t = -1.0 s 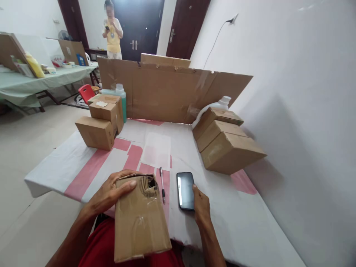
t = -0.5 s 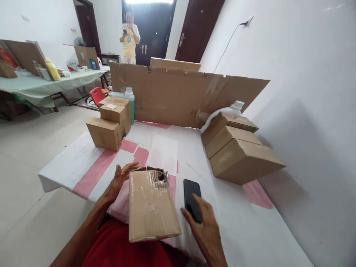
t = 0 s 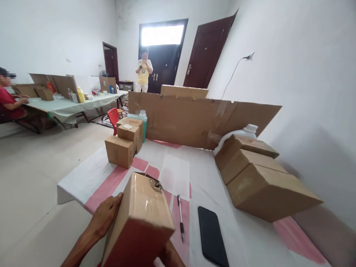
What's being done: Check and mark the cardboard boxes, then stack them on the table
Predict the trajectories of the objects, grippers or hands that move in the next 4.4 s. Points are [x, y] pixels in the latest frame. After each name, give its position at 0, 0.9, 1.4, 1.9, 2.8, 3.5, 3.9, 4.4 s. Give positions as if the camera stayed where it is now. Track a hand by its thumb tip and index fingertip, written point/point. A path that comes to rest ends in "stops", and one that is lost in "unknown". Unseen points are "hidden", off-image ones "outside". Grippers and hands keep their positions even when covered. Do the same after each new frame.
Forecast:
taped cardboard box: [140, 220] [109, 163] [109, 157] stops
taped cardboard box: [271, 193] [271, 193] [271, 193] [271, 193] [162, 162] [163, 174] [159, 177] [154, 179]
left hand: [123, 195]/[120, 212] [101, 153]/[97, 150] unknown

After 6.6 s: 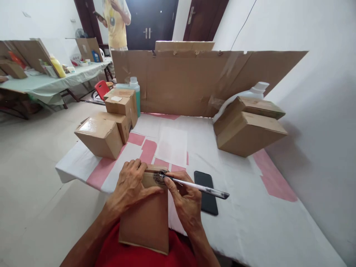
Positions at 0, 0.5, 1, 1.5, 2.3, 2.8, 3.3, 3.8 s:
taped cardboard box: [146, 211] [145, 210] [145, 210] [144, 211] [132, 226] [135, 224] [143, 214] [143, 209]
black smartphone: [206, 192] [206, 192] [201, 185] [199, 187] [163, 204] [166, 201] [179, 191] hidden
pen with black grip: [195, 186] [217, 180] [185, 187] stops
left hand: [162, 188]/[146, 172] [159, 187]/[145, 173] [158, 184]/[144, 172] [158, 185]/[144, 173] [142, 176]/[144, 178] [143, 178]/[144, 180] [154, 182]/[144, 174] [159, 180]/[147, 168]
right hand: [166, 178]/[164, 177] [189, 176]/[186, 179] [191, 187]/[196, 190] [198, 188]/[197, 188] [176, 192]/[148, 201] [181, 191]/[152, 194] [199, 187]/[172, 182] unknown

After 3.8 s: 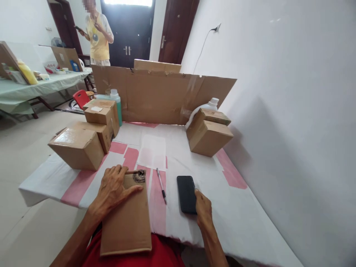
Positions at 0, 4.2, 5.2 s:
taped cardboard box: [127, 215] [63, 170] [63, 170]
small plain cardboard box: [211, 138] [139, 147] [143, 162]
pen with black grip: [161, 185] [161, 185] [160, 168]

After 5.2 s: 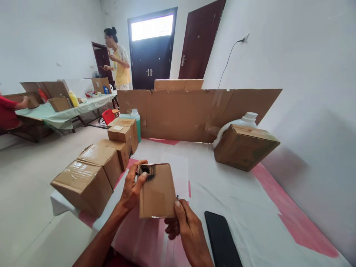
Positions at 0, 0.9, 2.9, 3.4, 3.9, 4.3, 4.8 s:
small plain cardboard box: [157, 191] [162, 199] hidden hidden [156, 176] [156, 177] [150, 188]
black smartphone: [222, 239] [222, 239] hidden [156, 227] [158, 234] [164, 234] [170, 231]
pen with black grip: [178, 200] [186, 221] hidden hidden hidden hidden hidden
left hand: [145, 172]/[147, 163] [152, 177]/[153, 169] unknown
right hand: [177, 199]/[171, 210] [188, 195]/[199, 186] unknown

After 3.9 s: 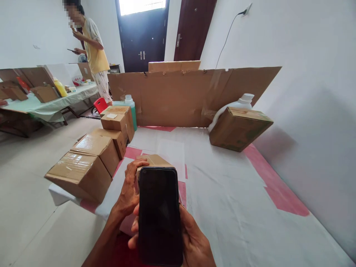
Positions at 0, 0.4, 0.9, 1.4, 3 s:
small plain cardboard box: [155, 162] [154, 163] [149, 173] [154, 184] [156, 166]
black smartphone: [160, 217] [165, 216] [171, 212] [188, 222] [224, 193]
left hand: [151, 184]/[148, 165] [150, 183]/[148, 164] [153, 184]/[148, 165] [151, 181]/[148, 163] [133, 171]/[137, 165]
right hand: [173, 200]/[144, 207] [181, 199]/[148, 205] [186, 199]/[157, 196] [208, 208]/[171, 202] [170, 172]/[169, 167]

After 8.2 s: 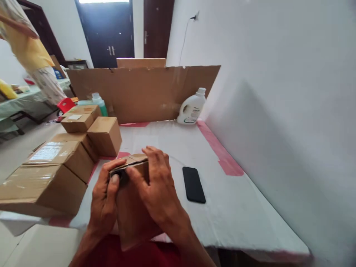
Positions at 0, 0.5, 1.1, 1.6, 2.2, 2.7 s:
cardboard box with green print: [135, 200] [139, 190] [143, 193] [143, 198] stops
pen with black grip: hidden hidden [201, 173] [168, 182] [203, 153] [173, 187]
left hand: [117, 172]/[124, 163] [118, 163]/[119, 155] [126, 170]/[129, 157] [140, 193]/[131, 160] [131, 184]/[125, 158] [132, 181]/[126, 156]
right hand: [135, 164]/[143, 149] [163, 186]/[164, 192] [188, 163]/[187, 165] [153, 176]/[146, 181] [190, 153]/[190, 161] [183, 183]/[190, 185]

